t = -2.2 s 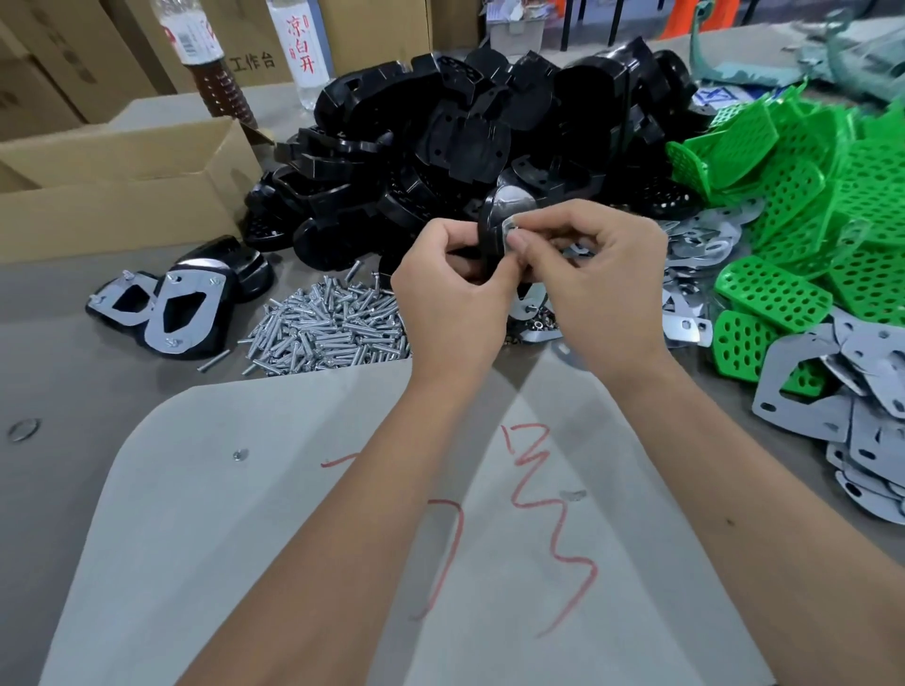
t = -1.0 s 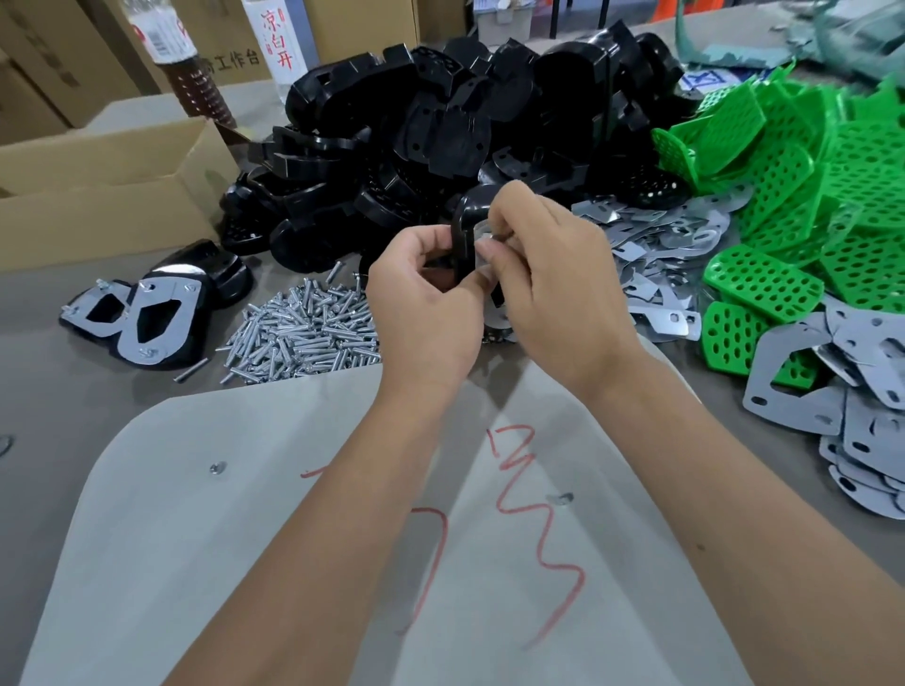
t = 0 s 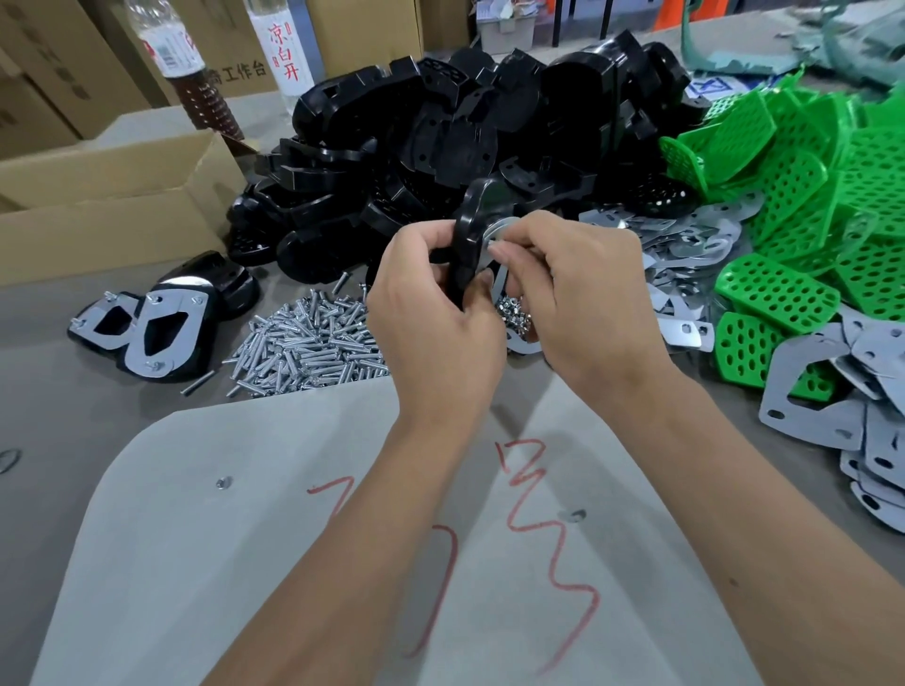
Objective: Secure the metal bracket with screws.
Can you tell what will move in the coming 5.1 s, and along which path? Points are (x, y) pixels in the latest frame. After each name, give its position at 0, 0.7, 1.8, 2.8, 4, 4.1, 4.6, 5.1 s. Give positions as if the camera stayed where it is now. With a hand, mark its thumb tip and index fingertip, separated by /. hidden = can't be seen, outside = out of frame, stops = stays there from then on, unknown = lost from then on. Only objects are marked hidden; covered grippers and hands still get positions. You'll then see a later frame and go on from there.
black pedal assembly with metal bracket and green plate: (478, 239) (480, 241) (478, 239) (479, 238) (500, 268) (501, 268) (505, 272) (489, 244)
left hand: (477, 279)/(461, 241) (483, 265)/(463, 243) (483, 268)/(460, 240) (475, 270)/(460, 242) (506, 272)/(483, 258) (506, 274)/(485, 258) (510, 284)/(491, 256) (497, 263)/(476, 242)
right hand: (504, 239)/(501, 258) (502, 240)/(516, 276) (505, 242)/(513, 260) (498, 248)/(512, 268) (503, 259)/(501, 246) (509, 255)/(504, 251) (518, 249)/(504, 251) (508, 237)/(514, 241)

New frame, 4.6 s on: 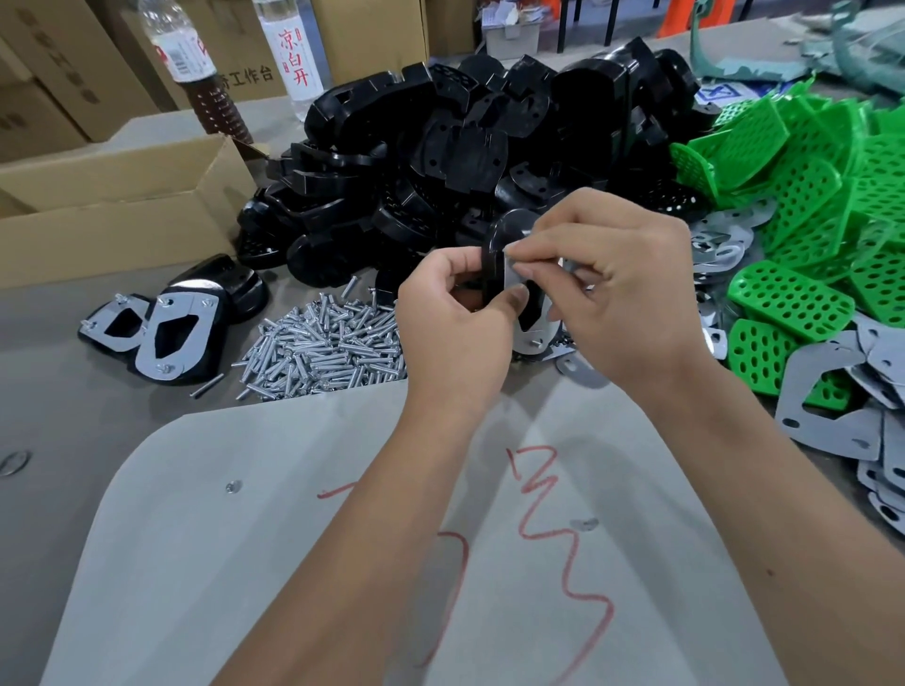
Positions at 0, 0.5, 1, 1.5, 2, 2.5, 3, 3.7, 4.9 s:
black pedal assembly with metal bracket and green plate: (518, 277) (501, 250) (499, 252) (497, 255) (497, 257) (493, 253) (493, 254) (482, 269) (425, 258)
left hand: (521, 289)/(503, 262) (509, 268)/(489, 247) (506, 270)/(486, 249) (506, 262)/(486, 252) (508, 266)/(488, 254) (499, 270)/(480, 250) (497, 275)/(485, 249) (480, 278)/(464, 260) (418, 274)/(410, 250)
right hand: (531, 254)/(516, 256) (522, 243)/(527, 246) (522, 228)/(549, 296) (521, 244)/(537, 269) (521, 230)/(539, 272) (520, 229)/(540, 271) (523, 231)/(533, 258) (514, 247)/(491, 288) (481, 339)/(484, 331)

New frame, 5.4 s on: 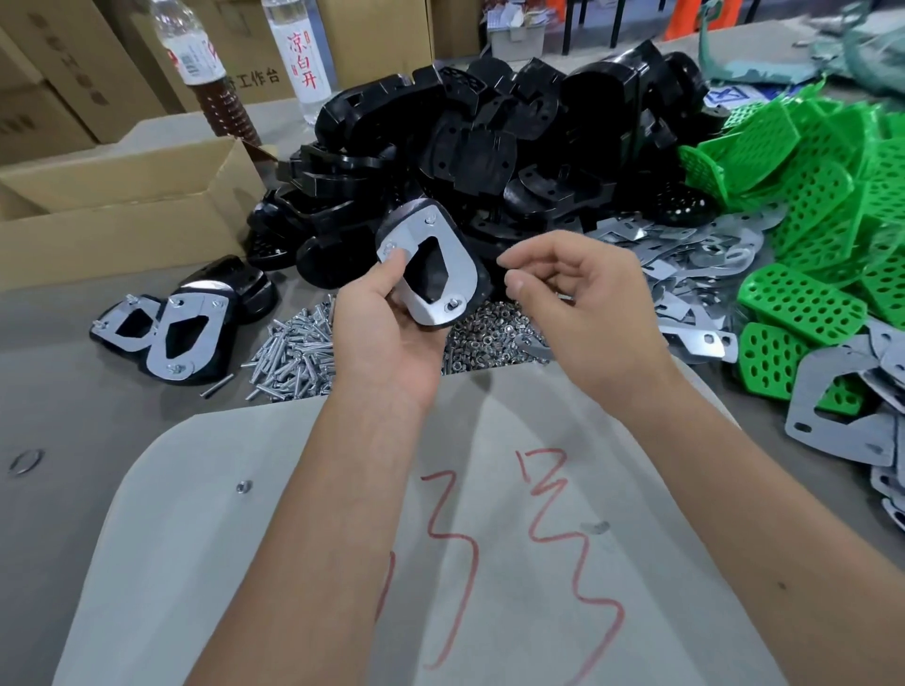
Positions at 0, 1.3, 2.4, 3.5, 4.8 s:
black pedal assembly with metal bracket and green plate: (431, 262) (463, 253) (464, 237) (466, 268) (468, 261)
small metal nut: hidden (504, 270) (516, 251) (506, 263) (490, 296)
left hand: (415, 257)/(428, 246) (485, 296)/(471, 239) (483, 271)/(467, 240) (477, 282)/(490, 286) (486, 288)/(472, 272)
right hand: (513, 281)/(502, 273) (505, 280)/(505, 263) (520, 266)/(521, 255) (515, 266)/(519, 261) (493, 302)/(503, 296)

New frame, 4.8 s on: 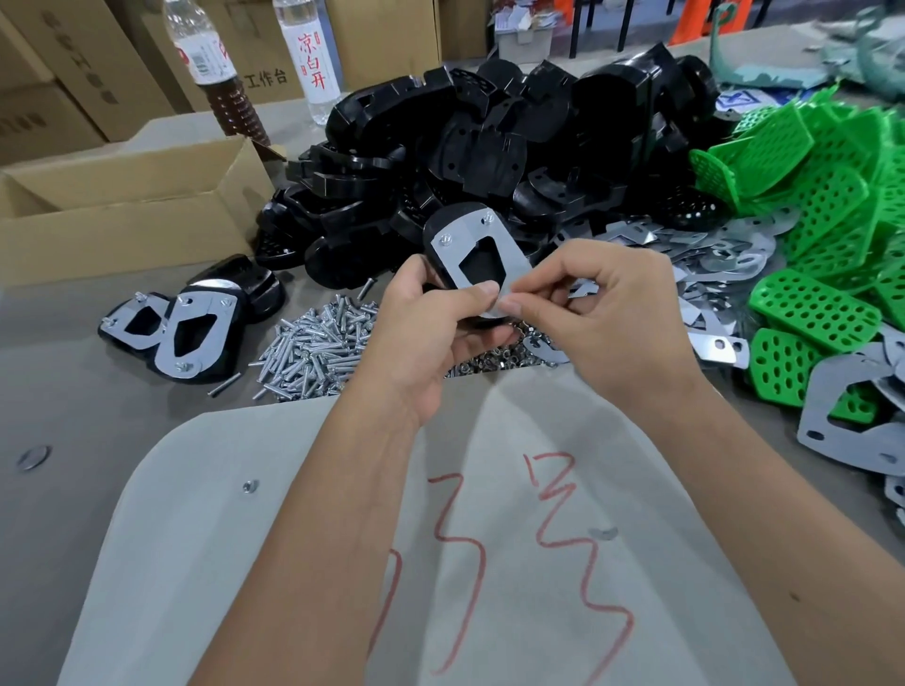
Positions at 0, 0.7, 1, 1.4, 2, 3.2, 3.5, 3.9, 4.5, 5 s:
black pedal assembly with metal bracket and green plate: (478, 263) (480, 255) (475, 256) (473, 260) (468, 258) (459, 256) (465, 253) (471, 251) (528, 240) (498, 239)
small metal nut: (499, 298) (498, 289) (502, 290) (507, 289) (506, 280) (492, 274) (505, 288) hidden hidden hidden
left hand: (495, 290)/(481, 273) (499, 290)/(471, 277) (496, 289)/(479, 273) (489, 283)/(480, 271) (490, 277)/(480, 266) (475, 273)/(469, 255) (485, 272)/(466, 268) (486, 260)/(467, 275) (554, 278)/(528, 271) (531, 267)/(505, 282)
right hand: (502, 304)/(513, 299) (505, 296)/(508, 286) (506, 297)/(504, 287) (516, 286)/(505, 276) (508, 291)/(514, 271) (503, 302)/(516, 254) (514, 288)/(528, 291) (514, 269)/(535, 298) (580, 263)/(589, 318) (535, 311)/(510, 233)

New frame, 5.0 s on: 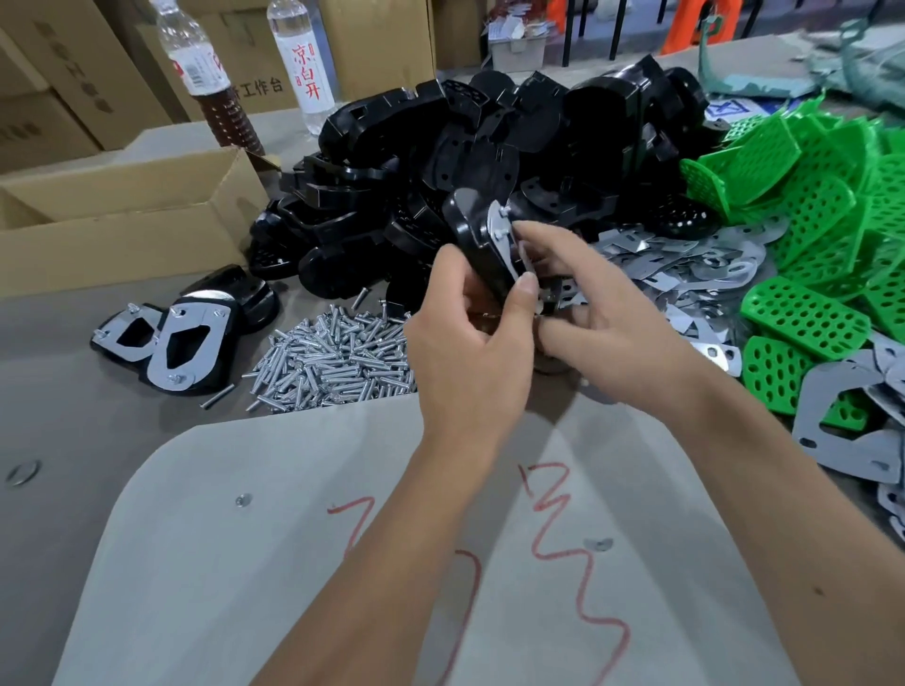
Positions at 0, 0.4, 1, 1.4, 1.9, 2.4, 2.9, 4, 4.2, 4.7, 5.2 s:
black pedal assembly with metal bracket and green plate: (491, 250) (520, 238) (511, 258) (506, 256) (523, 252) (528, 244) (528, 263) (523, 260) (527, 263) (507, 246) (513, 255)
left hand: (524, 278)/(498, 292) (452, 248)/(462, 250) (490, 265)/(485, 249) (464, 254)/(461, 261) (493, 271)/(471, 236) (502, 275)/(479, 230) (497, 267)/(481, 240) (492, 265)/(479, 233) (498, 268)/(482, 238) (475, 260)/(460, 237) (508, 275)/(483, 205)
right hand: (528, 321)/(503, 243) (533, 264)/(501, 251) (532, 260)/(500, 258) (532, 262)/(502, 258) (531, 270)/(515, 235) (525, 267)/(519, 230) (516, 271)/(523, 244) (555, 250)/(530, 229) (559, 249)/(540, 242) (526, 266)/(523, 244) (533, 272)/(526, 246)

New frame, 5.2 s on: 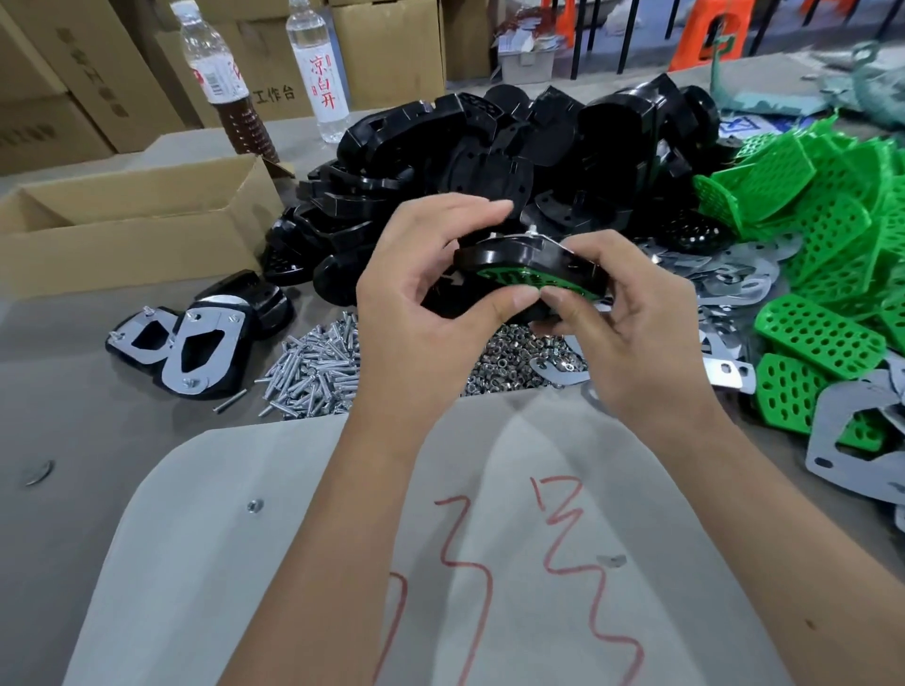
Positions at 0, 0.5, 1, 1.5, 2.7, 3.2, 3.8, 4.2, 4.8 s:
black pedal assembly with metal bracket and green plate: (530, 269) (509, 297) (505, 285) (526, 263) (517, 252) (510, 262) (545, 245) (543, 256) (529, 262)
left hand: (526, 289)/(503, 220) (493, 279)/(481, 264) (473, 268)/(464, 259) (494, 304)/(475, 261) (485, 276)/(488, 246) (501, 285)/(504, 250) (526, 290)/(526, 227) (520, 296)/(520, 226) (533, 277)/(522, 259)
right hand: (549, 285)/(543, 260) (531, 327)/(529, 266) (564, 291)/(553, 240) (599, 290)/(580, 260) (539, 293)/(573, 252) (543, 281)/(549, 267) (567, 264)/(562, 288) (582, 251)/(577, 311) (564, 259)/(554, 313)

